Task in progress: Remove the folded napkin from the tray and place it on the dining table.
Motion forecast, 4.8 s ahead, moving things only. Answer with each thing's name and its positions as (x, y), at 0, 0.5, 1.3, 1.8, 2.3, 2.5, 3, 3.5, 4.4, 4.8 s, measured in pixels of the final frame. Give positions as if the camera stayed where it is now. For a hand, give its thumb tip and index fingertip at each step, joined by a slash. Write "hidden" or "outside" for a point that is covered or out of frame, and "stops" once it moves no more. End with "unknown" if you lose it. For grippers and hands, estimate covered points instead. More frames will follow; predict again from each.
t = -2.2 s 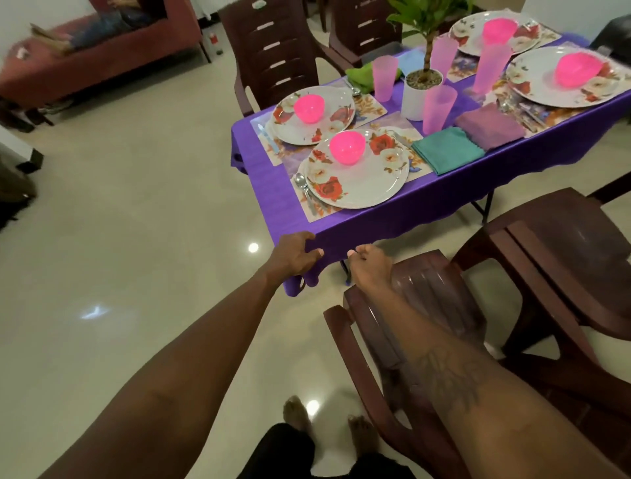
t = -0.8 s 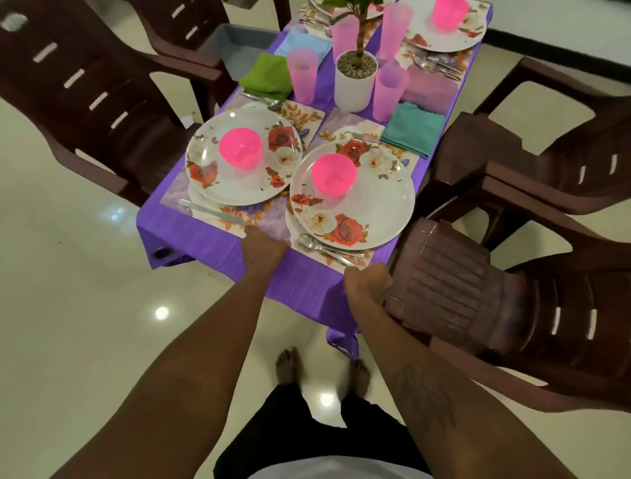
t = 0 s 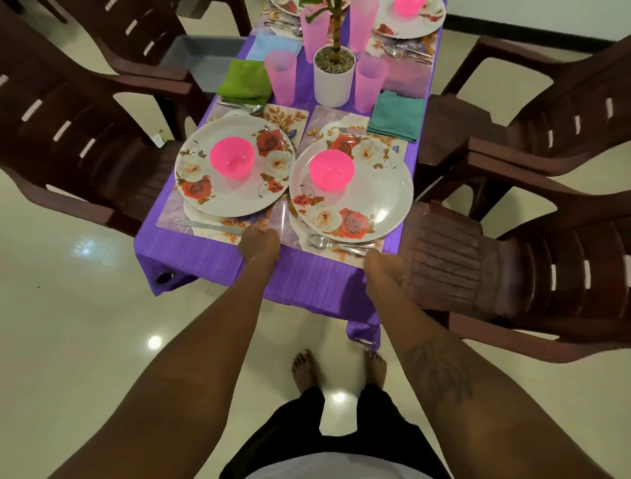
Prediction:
floral placemat: (347, 184) (346, 191) (341, 214) (340, 221) (339, 225) (343, 227) stops
left hand: (265, 234)/(270, 236) (268, 247)/(268, 245) (269, 274)/(267, 270) (267, 281)/(262, 284) (261, 280)/(256, 283) (260, 280)/(254, 282) (263, 282)/(256, 284) (264, 284)/(258, 284) (266, 283)/(253, 285) (273, 278)/(265, 274)
right hand: (373, 249)/(377, 256) (377, 259)/(385, 263) (379, 292)/(389, 296) (376, 300)/(390, 301) (375, 303)/(391, 306) (375, 307)/(391, 309) (378, 306)/(389, 308) (378, 303)/(391, 305) (383, 305)/(393, 311) (385, 301)/(387, 300)

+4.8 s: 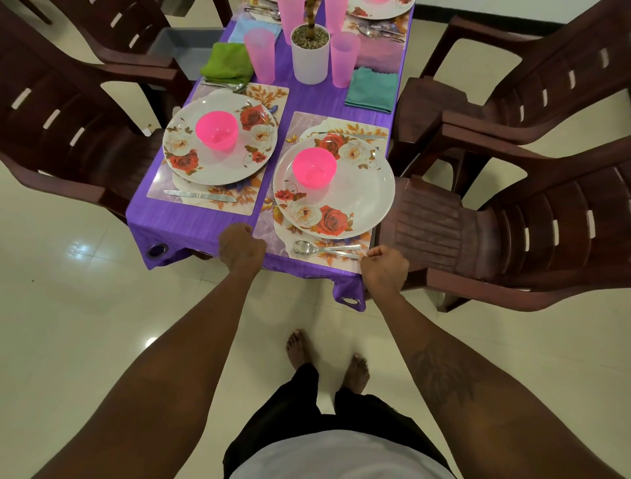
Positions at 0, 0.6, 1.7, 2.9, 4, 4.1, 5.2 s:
metal fork: (332, 248) (319, 247) (317, 242) (326, 245) stops
metal table knife: (352, 136) (352, 136) (352, 136) (352, 136) (352, 136) (352, 136) (342, 125)
left hand: (258, 236)/(251, 234) (299, 241)/(294, 242) (297, 249)/(292, 244) (291, 212)/(277, 217) (307, 160)/(304, 164) (311, 150)/(309, 151) (315, 122)/(311, 123)
right hand: (364, 253)/(366, 253) (331, 250)/(333, 247) (336, 247)/(341, 248) (378, 221)/(379, 225) (375, 169)/(376, 171) (376, 157)/(377, 158) (358, 121)/(358, 125)

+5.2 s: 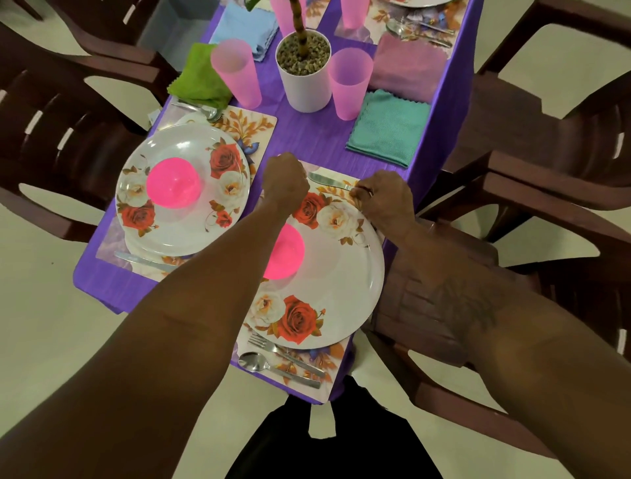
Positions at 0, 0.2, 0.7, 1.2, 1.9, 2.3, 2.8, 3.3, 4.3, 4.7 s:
white rose-patterned plate: (306, 271) (306, 271) (306, 271) (306, 271) (305, 255) stops
small pink bowl: (283, 252) (283, 252) (283, 252) (283, 252) (281, 231) (284, 224) stops
metal table knife: (335, 183) (333, 179) (351, 185) stops
left hand: (300, 175)/(297, 174) (298, 173)/(296, 174) (242, 172)/(244, 171) (207, 261)/(216, 258) (237, 256)/(229, 252) (239, 246)/(232, 240) (191, 255)/(187, 262) (203, 246)/(204, 255) (260, 191)/(262, 199) (290, 151)/(294, 156)
right hand: (355, 184)/(356, 186) (354, 182)/(355, 183) (362, 204)/(364, 208) (365, 234)/(373, 226) (373, 239)/(384, 233) (370, 238)/(385, 238) (353, 235)/(361, 228) (302, 233)/(305, 230) (341, 164)/(346, 157) (340, 106)/(361, 68)

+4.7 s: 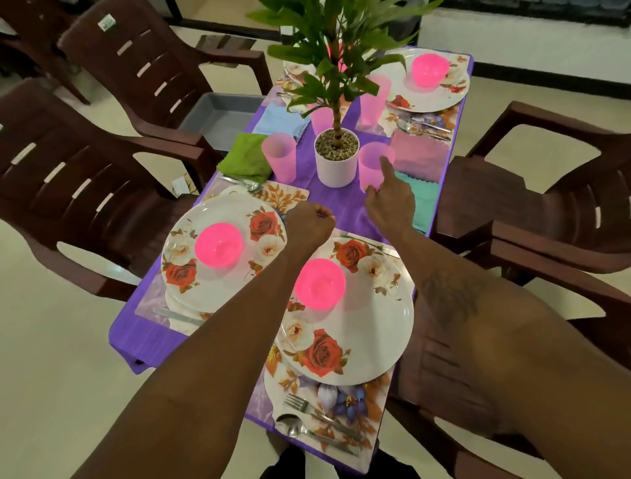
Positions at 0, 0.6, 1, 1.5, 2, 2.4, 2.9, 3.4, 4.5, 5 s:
pink plastic tumbler: (374, 166) (338, 191) (322, 189) stops
folded teal napkin: (422, 202) (422, 202) (422, 202) (422, 202) (407, 198) (403, 203) (396, 215) stops
left hand: (330, 220)/(332, 224) (309, 225)/(310, 220) (301, 218)/(302, 211) (327, 226)/(329, 223) (376, 228)/(379, 214) (367, 226)/(369, 221) (354, 238)/(357, 232) (320, 239)/(325, 235) (145, 318)/(151, 316) (153, 308)/(149, 305)
right hand: (370, 185)/(387, 158) (345, 203)/(349, 196) (329, 198)/(331, 192) (354, 206)/(357, 198) (405, 227)/(411, 222) (405, 239)/(410, 231) (396, 255)/(402, 253) (401, 258)/(400, 254) (207, 335)/(210, 341) (219, 349)/(242, 352)

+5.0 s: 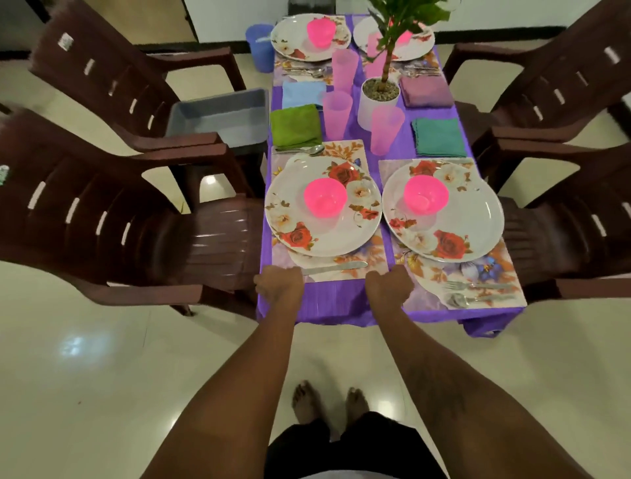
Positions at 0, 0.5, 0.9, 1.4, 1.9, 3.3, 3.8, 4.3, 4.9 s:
floral placemat: (326, 209) (326, 209) (326, 211) (326, 210) (326, 210) (318, 231) stops
left hand: (292, 271)/(278, 276) (286, 260)/(276, 269) (281, 269)/(265, 273) (279, 271)/(269, 276) (269, 276)/(262, 284) (267, 305)/(257, 309) (265, 306)/(255, 311) stops
right hand: (375, 273)/(389, 271) (369, 268)/(388, 272) (370, 266)/(394, 270) (374, 263)/(393, 271) (364, 268)/(384, 261) (372, 298)/(380, 300) (371, 303)/(383, 303) stops

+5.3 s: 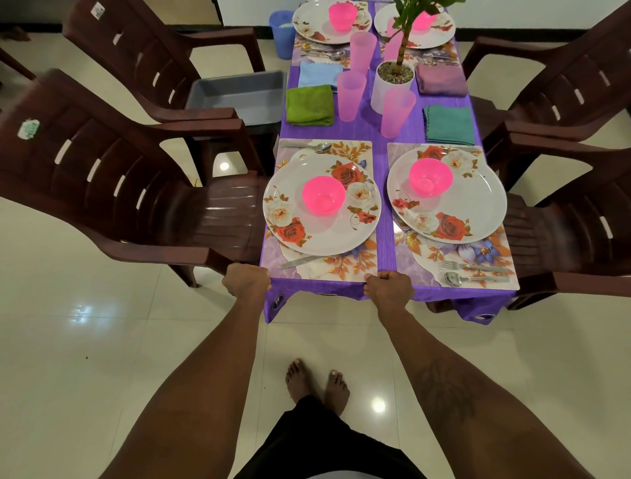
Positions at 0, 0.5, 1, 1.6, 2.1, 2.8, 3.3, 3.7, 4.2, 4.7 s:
metal table knife: (304, 261) (304, 261) (311, 258) (317, 264) (315, 271) stops
left hand: (265, 273)/(252, 277) (263, 272)/(250, 273) (292, 262)/(288, 258) (291, 266)/(294, 260) (282, 272)/(290, 265) (278, 270)/(282, 255) (268, 263)/(264, 256) (261, 241)/(264, 244) (277, 227)/(271, 223) (280, 231)/(276, 226)
right hand: (366, 275)/(378, 278) (367, 274)/(386, 278) (350, 271)/(350, 264) (343, 269)/(341, 261) (339, 280)/(342, 272) (341, 271)/(342, 269) (364, 282)/(374, 262) (370, 253)/(367, 254) (358, 239)/(369, 237) (358, 246)/(361, 251)

